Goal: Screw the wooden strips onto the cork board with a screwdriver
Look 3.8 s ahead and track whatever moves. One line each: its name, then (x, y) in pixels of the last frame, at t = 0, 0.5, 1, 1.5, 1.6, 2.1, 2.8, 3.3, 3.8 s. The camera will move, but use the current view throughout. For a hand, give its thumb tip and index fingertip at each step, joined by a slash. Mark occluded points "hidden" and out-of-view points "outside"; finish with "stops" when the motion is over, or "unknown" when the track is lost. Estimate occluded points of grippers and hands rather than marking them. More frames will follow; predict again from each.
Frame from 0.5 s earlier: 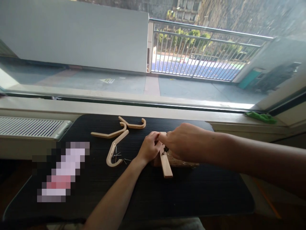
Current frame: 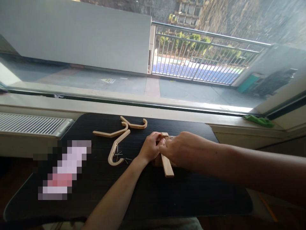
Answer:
right hand: (172, 150)/(162, 146) (172, 153)/(164, 149) (169, 153)/(161, 144) (165, 150)/(163, 144) (168, 150)/(164, 142) (173, 150)/(167, 150) (171, 151)/(167, 149) (171, 152)/(164, 146) (165, 151)/(165, 147)

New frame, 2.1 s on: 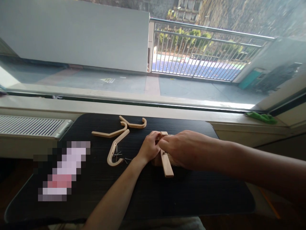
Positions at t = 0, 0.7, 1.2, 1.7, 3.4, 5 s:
right hand: (173, 150)/(166, 149) (170, 151)/(166, 149) (171, 151)/(163, 145) (164, 150)/(164, 147) (173, 151)/(173, 152) (171, 148)/(170, 146)

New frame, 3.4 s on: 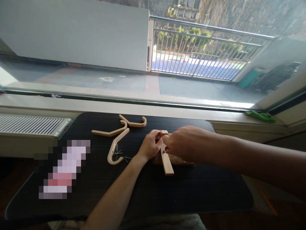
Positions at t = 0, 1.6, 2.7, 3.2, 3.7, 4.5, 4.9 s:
right hand: (173, 149)/(173, 150) (171, 147)/(170, 145) unknown

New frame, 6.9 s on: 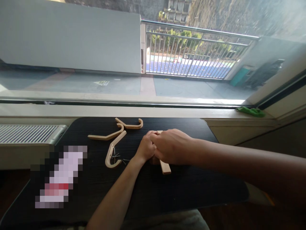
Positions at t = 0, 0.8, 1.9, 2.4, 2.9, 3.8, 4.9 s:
right hand: (155, 150)/(154, 144) (166, 150)/(157, 147) (162, 147)/(156, 146) (161, 147)/(156, 144) (161, 145)/(159, 143) (161, 143)/(161, 142) (166, 149)/(154, 152)

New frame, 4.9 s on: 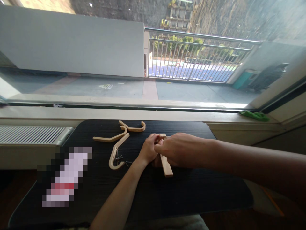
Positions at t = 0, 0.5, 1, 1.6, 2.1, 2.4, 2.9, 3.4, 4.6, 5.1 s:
right hand: (168, 152)/(156, 155) (164, 155)/(156, 153) (164, 152)/(157, 153) (164, 148)/(156, 149) (164, 149)/(159, 147) (163, 147)/(158, 146) (164, 149)/(162, 147) (164, 150)/(163, 148) (164, 154)/(159, 154) (164, 151)/(160, 152)

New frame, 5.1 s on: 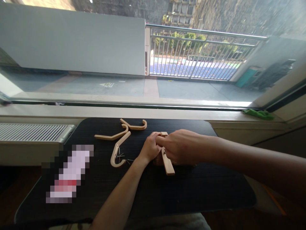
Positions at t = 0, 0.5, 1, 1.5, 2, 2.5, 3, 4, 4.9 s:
black-handled screwdriver: hidden hidden hidden hidden hidden hidden (175, 142) (189, 133) (178, 146)
left hand: (160, 143)/(164, 137) (161, 142)/(164, 138) (160, 143)/(165, 137) (159, 142)/(165, 136) (160, 142)/(165, 137) (161, 141)/(165, 137) (162, 139)/(164, 140) (159, 136)/(161, 136) (159, 137)/(162, 137)
right hand: (166, 149)/(162, 150) (167, 150)/(160, 152) (166, 150)/(160, 151) (166, 149)/(161, 147) (166, 147)/(163, 146) (164, 145)/(165, 147) (171, 140)/(174, 142) (191, 129)/(190, 132) (176, 144)/(178, 146)

